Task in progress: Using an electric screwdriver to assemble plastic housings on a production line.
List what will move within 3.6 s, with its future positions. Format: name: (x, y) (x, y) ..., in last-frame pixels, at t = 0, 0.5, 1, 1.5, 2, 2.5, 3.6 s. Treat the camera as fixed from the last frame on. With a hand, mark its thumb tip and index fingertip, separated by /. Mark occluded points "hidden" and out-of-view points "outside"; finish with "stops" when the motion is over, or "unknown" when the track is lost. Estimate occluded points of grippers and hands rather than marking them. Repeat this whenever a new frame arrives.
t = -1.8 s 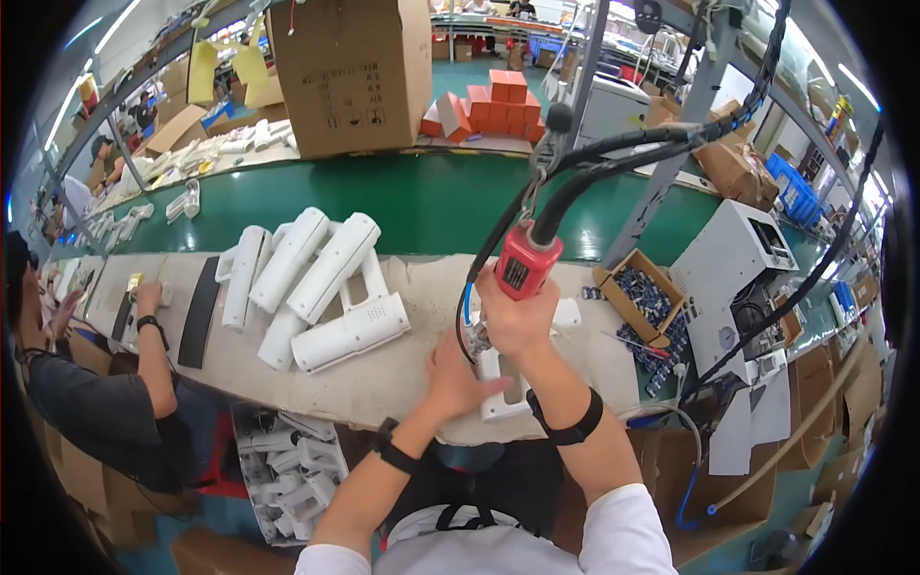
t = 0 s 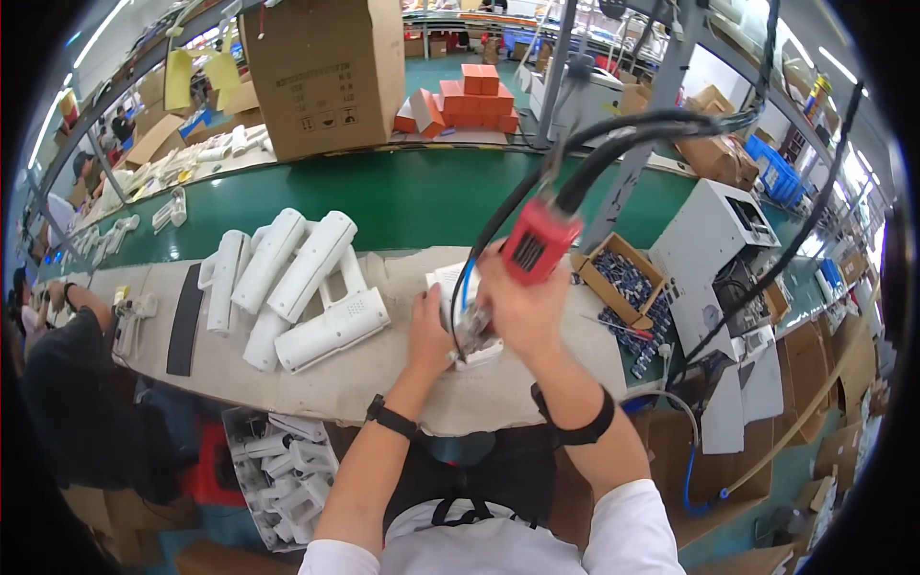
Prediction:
red electric screwdriver: (536, 247) (553, 221) (553, 221) (553, 221) (553, 221) (598, 237) (716, 285)
white plastic gun-shaped housing: (471, 299) (449, 435) (651, 542) (679, 476) hidden hidden hidden
white plastic gun-shaped housing: (313, 266) (313, 266) (313, 266) (313, 266) (313, 266) (329, 252) (485, 355)
left hand: (464, 317)/(440, 284) (385, 460)/(374, 397) (446, 449)/(458, 391) (421, 424)/(426, 373) (377, 387)/(367, 333) (314, 299)/(306, 254) (450, 419)/(462, 383)
right hand: (479, 255)/(487, 251) (512, 437)/(532, 404) (687, 556)/(667, 551) (661, 483)/(653, 488) (583, 477)/(594, 444) (549, 236)/(567, 215) (673, 278)/(685, 260)

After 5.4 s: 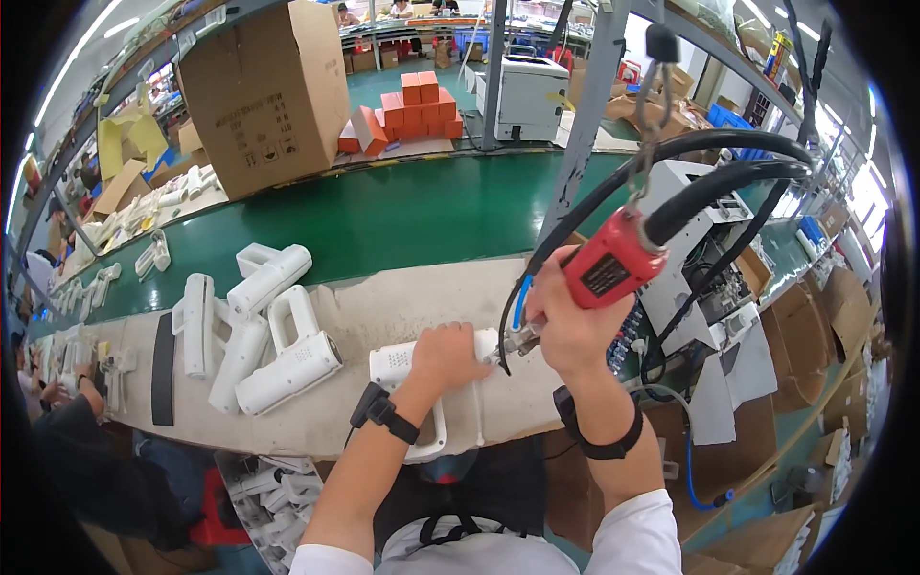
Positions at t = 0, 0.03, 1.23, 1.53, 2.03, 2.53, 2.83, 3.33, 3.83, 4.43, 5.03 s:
red electric screwdriver: (609, 266) (603, 267) (465, 235) (503, 233) (477, 270) (455, 231) (442, 227) (488, 231) (411, 277) (452, 266) (559, 250)
white plastic gun-shaped housing: (428, 365) (429, 365) (441, 368) (445, 365) (445, 369) (463, 362) (458, 361) (458, 358) (465, 352) (466, 356) (441, 304)
left hand: (489, 371)/(464, 342) (488, 369)/(465, 342) (454, 395)/(422, 342) (454, 387)/(423, 339) (458, 384)/(426, 334) (453, 395)/(411, 342) (453, 395)/(410, 347) (454, 382)/(408, 337) (457, 388)/(420, 340) (457, 387)/(406, 335) (441, 347)/(400, 305)
right hand: (543, 261)/(552, 261) (537, 263)/(546, 265) (417, 244)/(422, 251) (436, 244)/(441, 247) (431, 281)/(436, 288) (395, 245)/(402, 248) (387, 241)/(393, 248) (401, 253)/(407, 253) (369, 288)/(375, 290) (403, 279)/(409, 284) (491, 258)/(495, 260)

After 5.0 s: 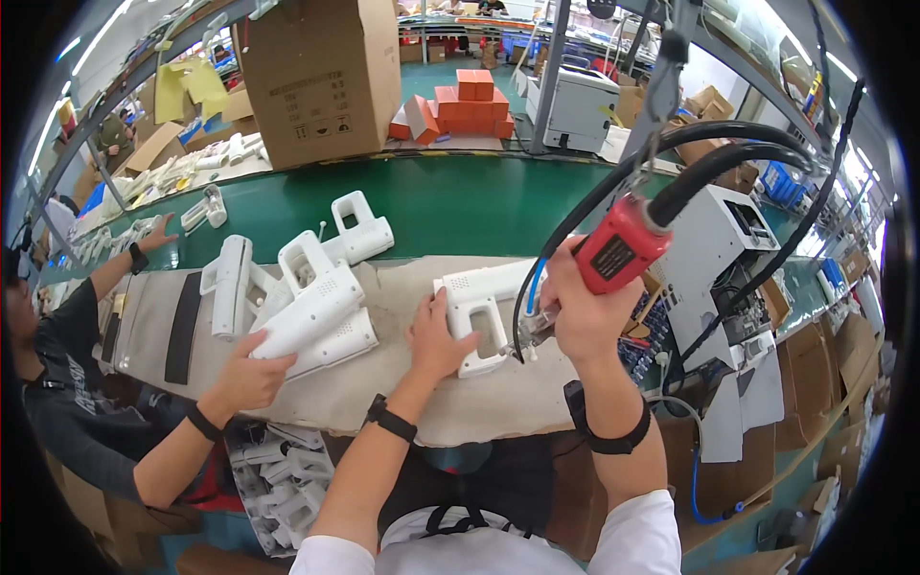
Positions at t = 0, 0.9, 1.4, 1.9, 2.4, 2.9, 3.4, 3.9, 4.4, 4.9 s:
red electric screwdriver: (618, 249) (549, 261) (517, 275) (547, 236) (547, 236) (547, 236) (547, 236) (547, 236) (695, 334) (701, 333)
white plastic gun-shaped housing: (482, 295) (471, 300) (468, 300) (417, 395) (578, 515) (670, 493) hidden hidden hidden hidden
white plastic gun-shaped housing: (356, 240) (356, 240) (356, 240) (356, 240) (356, 240) (356, 240) (356, 240) (356, 240) (360, 242) (456, 243)
left hand: (476, 336)/(441, 291) (471, 334)/(448, 292) (462, 334)/(439, 294) (372, 444)/(341, 380) (437, 470)/(439, 406) (441, 441)/(443, 395) (366, 413)/(346, 358) (431, 255)/(411, 228) (409, 225)/(397, 216) (481, 273)/(486, 267)
right hand: (560, 248)/(562, 250) (485, 270)/(487, 273) (465, 279)/(472, 277) (530, 429)/(551, 400) (637, 526)/(616, 517) (687, 522)/(673, 517) (655, 504)/(651, 511) (505, 308)/(561, 259) (626, 341)/(697, 309) (655, 328)/(681, 299)

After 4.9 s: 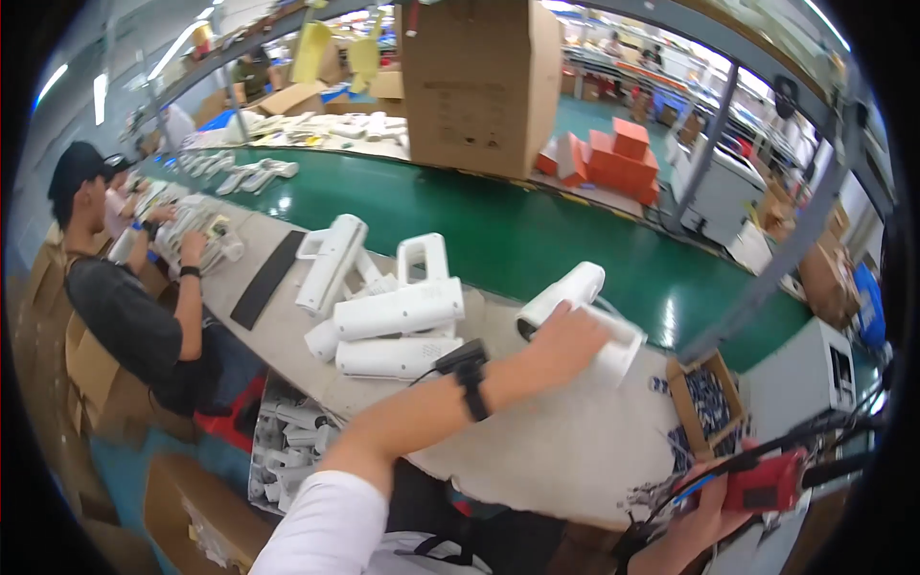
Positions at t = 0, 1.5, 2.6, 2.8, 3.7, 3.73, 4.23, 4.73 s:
red electric screwdriver: (758, 484) (687, 375) (729, 409) (722, 403) (678, 333) (676, 331) (683, 347) (634, 363)
white plastic gun-shaped housing: (569, 306) (537, 425) (532, 417) (525, 417) (539, 428) (538, 427) (541, 422) (545, 424)
left hand: (583, 346)/(590, 341) (577, 456)/(573, 421) (573, 444)/(571, 411) (575, 439)/(571, 411) (532, 455)/(538, 391) (532, 456)/(536, 393) (542, 447)/(537, 391) (545, 440)/(544, 379)
right hand: (723, 468)/(756, 444) (653, 364)/(670, 357) (685, 392)/(689, 393) (676, 384)/(675, 389) (628, 319)/(624, 330) (628, 317)/(623, 328) (630, 333)/(630, 338) (597, 356)/(594, 366)

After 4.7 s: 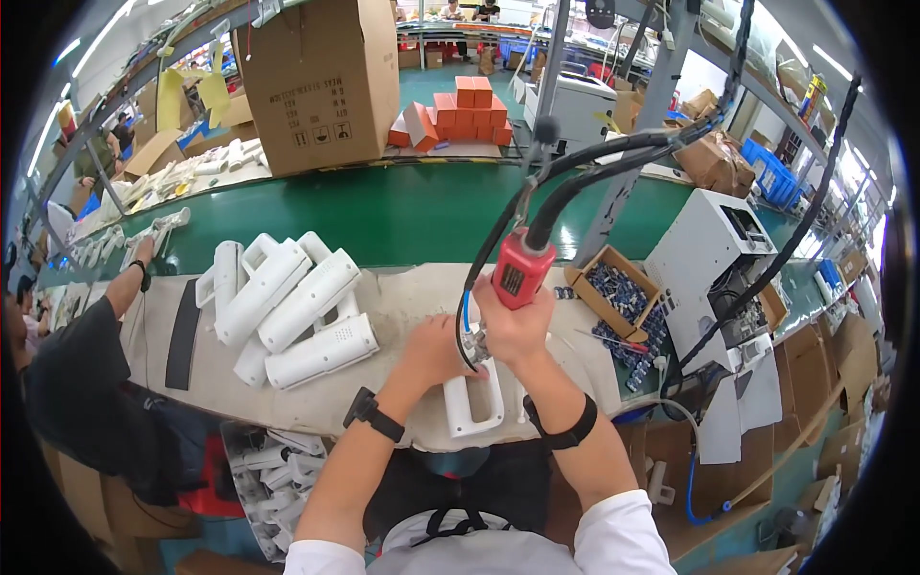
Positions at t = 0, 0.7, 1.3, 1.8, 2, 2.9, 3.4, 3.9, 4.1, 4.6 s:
red electric screwdriver: (520, 272) (505, 223) (544, 228) (469, 264) (557, 238) (600, 264) (588, 261) (544, 274) (597, 261) (530, 272)
white plastic gun-shaped housing: (474, 362) (483, 358) (482, 355) (490, 343) (478, 350) (472, 304) (473, 303) (469, 307) (469, 303) (458, 307)
left hand: (482, 377)/(458, 324) (476, 390)/(435, 338) (476, 375)/(434, 332) (479, 385)/(437, 335) (477, 383)/(431, 330) (466, 347)/(425, 300) (466, 348)/(427, 302) (467, 346)/(429, 302) (467, 347)/(430, 302) (460, 347)/(431, 305)
right hand: (483, 277)/(485, 286) (441, 226)/(446, 238) (460, 239)/(460, 247) (425, 272)/(430, 277) (477, 248)/(481, 248) (539, 270)/(543, 268) (536, 268)/(541, 270) (504, 281)/(507, 286) (519, 271)/(520, 275) (453, 285)/(454, 290)

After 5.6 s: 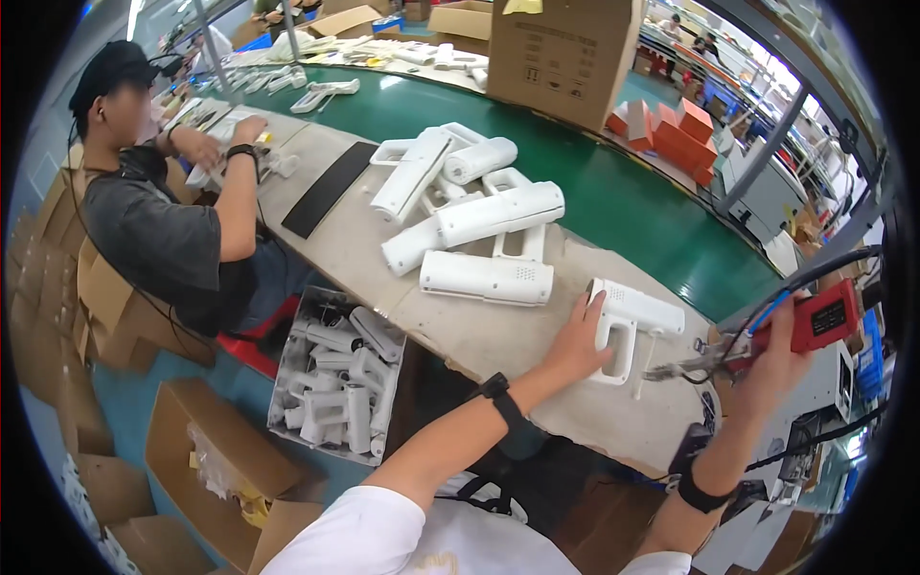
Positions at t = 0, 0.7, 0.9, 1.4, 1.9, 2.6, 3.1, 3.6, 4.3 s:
red electric screwdriver: (812, 321) (708, 253) (708, 253) (708, 253) (708, 253) (748, 331) (801, 417) (800, 424) (759, 353)
white plastic gun-shaped housing: (632, 315) (590, 489) outside outside hidden hidden hidden hidden hidden
white plastic gun-shaped housing: (497, 216) (497, 216) (497, 216) (497, 216) (497, 216) (516, 206) (621, 357) (625, 361) (605, 362)
left hand: (607, 349)/(594, 293) (519, 476)/(549, 403) (543, 456)/(576, 389) (554, 434)/(578, 377) (525, 419)/(539, 346) (477, 240)/(489, 195) (559, 395)/(596, 363) (619, 413)/(644, 391) (643, 400)/(638, 368)
right hand: (774, 305)/(776, 296) (607, 537)/(612, 506) outside outside outside (730, 314)/(742, 304) (794, 390)/(805, 383) (796, 399)/(806, 393) (756, 323)/(757, 327)

